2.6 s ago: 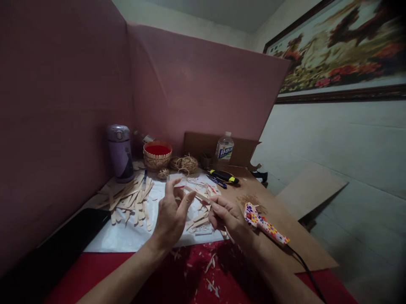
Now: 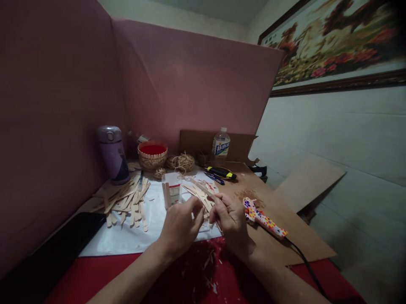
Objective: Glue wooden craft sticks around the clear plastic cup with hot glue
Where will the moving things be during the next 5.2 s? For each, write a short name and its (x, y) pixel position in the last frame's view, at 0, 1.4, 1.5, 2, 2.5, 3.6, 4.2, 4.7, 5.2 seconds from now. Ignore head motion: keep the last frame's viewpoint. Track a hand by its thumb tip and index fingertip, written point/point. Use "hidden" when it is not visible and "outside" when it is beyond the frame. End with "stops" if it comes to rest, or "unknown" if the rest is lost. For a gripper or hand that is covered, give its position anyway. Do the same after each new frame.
wooden craft stick: (205, 188) (196, 197) (196, 197) (194, 202) (195, 199) (199, 201) (196, 203) stops
left hand: (202, 207)/(201, 215) (201, 205)/(200, 218) (201, 204)/(200, 217) (199, 207)/(199, 218) (199, 206)/(199, 221) (189, 187)/(190, 199) (194, 195)/(190, 200) stops
right hand: (215, 198)/(207, 204) (207, 208)/(199, 212) (206, 209)/(198, 211) (206, 212)/(197, 216) (206, 211)/(197, 214) (205, 204)/(203, 218) (199, 212)/(198, 224) stops

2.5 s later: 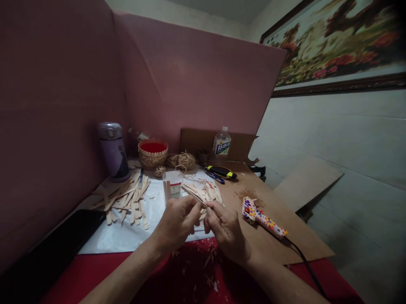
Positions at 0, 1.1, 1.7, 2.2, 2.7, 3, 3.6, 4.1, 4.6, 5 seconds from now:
left hand: (201, 205)/(200, 219) (191, 186)/(192, 197) (196, 193)/(192, 198) (196, 192)/(191, 198) (195, 190)/(189, 197) (195, 192)/(189, 198) (196, 196)/(189, 201) (196, 198)/(191, 199) (200, 194)/(194, 204) (198, 192)/(193, 207)
right hand: (208, 210)/(198, 212) (207, 202)/(204, 217) (200, 210)/(200, 223) stops

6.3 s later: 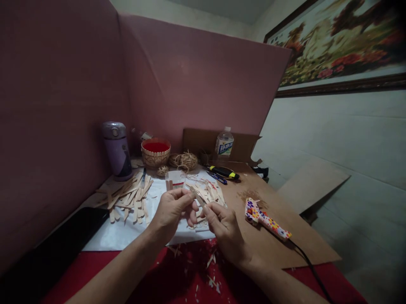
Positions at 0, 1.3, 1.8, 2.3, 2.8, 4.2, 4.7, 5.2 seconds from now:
wooden craft stick: (201, 201) (206, 197) (216, 200) (217, 200) (215, 200) (213, 199) (209, 194) (201, 195)
left hand: (199, 192)/(194, 202) (200, 194)/(196, 200) (208, 214)/(209, 212) (212, 214)/(207, 216) (213, 215)/(207, 224) (215, 213)/(214, 220) (214, 205)/(212, 218) (204, 195)/(200, 202)
right hand: (204, 207)/(203, 221) (216, 198)/(218, 191) (220, 187)/(218, 196) (219, 188)/(218, 198) (214, 193)/(213, 204) (214, 192)/(212, 199) (207, 199)/(203, 202) (209, 198)/(208, 202)

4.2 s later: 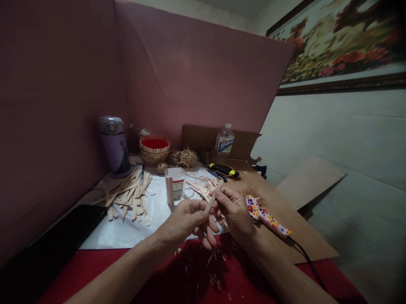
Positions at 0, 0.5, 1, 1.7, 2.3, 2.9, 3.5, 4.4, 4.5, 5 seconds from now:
wooden craft stick: (214, 197) (210, 192) (202, 193) (208, 189) (198, 201) stops
left hand: (217, 211)/(215, 218) (215, 203)/(213, 215) (205, 193)/(201, 199) (215, 204)/(211, 220) (194, 182)/(194, 190) (195, 184)/(196, 193) (194, 184)/(196, 193) (196, 184)/(196, 193) (197, 185)/(197, 195) (198, 186)/(199, 197)
right hand: (215, 189)/(213, 196) (208, 197)/(203, 199) (210, 196)/(209, 199) (206, 196)/(202, 199) (201, 206)/(196, 213) (201, 206)/(200, 215) (201, 206)/(202, 214) (201, 206)/(201, 214) (201, 207)/(202, 215) (201, 203)/(203, 216)

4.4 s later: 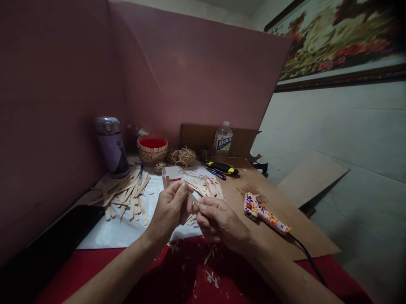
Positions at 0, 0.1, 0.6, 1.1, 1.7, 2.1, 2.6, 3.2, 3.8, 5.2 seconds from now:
wooden craft stick: (194, 199) (194, 200) (195, 201) (195, 201) (194, 201) (195, 202) (195, 201) (196, 201) (199, 193) (204, 193)
left hand: (191, 182)/(193, 192) (192, 183)/(194, 193) (193, 184)/(195, 195) (194, 183)/(195, 195) (193, 182)/(194, 194) (197, 186)/(196, 198) (196, 185)/(196, 197) (198, 186)/(199, 197) (203, 193)/(200, 204) (206, 198)/(204, 202)
right hand: (197, 204)/(198, 212) (197, 205)/(198, 213) (197, 201)/(200, 214) (198, 204)/(200, 214) (197, 204)/(197, 213) (197, 205)/(197, 215) (197, 204)/(197, 215) (198, 200)/(198, 215) (201, 196)/(200, 215) (215, 191)/(209, 186)

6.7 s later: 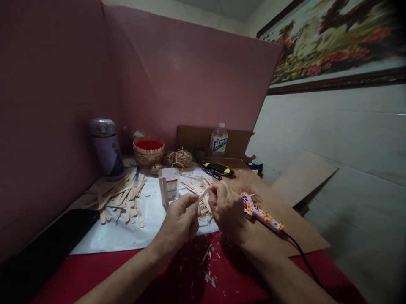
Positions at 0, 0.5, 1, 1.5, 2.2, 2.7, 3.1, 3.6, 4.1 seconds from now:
right hand: (213, 189)/(210, 191) (206, 195)/(203, 197) (209, 193)/(206, 195) (206, 195)/(202, 193) (217, 184)/(215, 186) (205, 196)/(202, 198) (216, 184)/(215, 189) (204, 189)/(206, 196) (202, 193)/(205, 201)

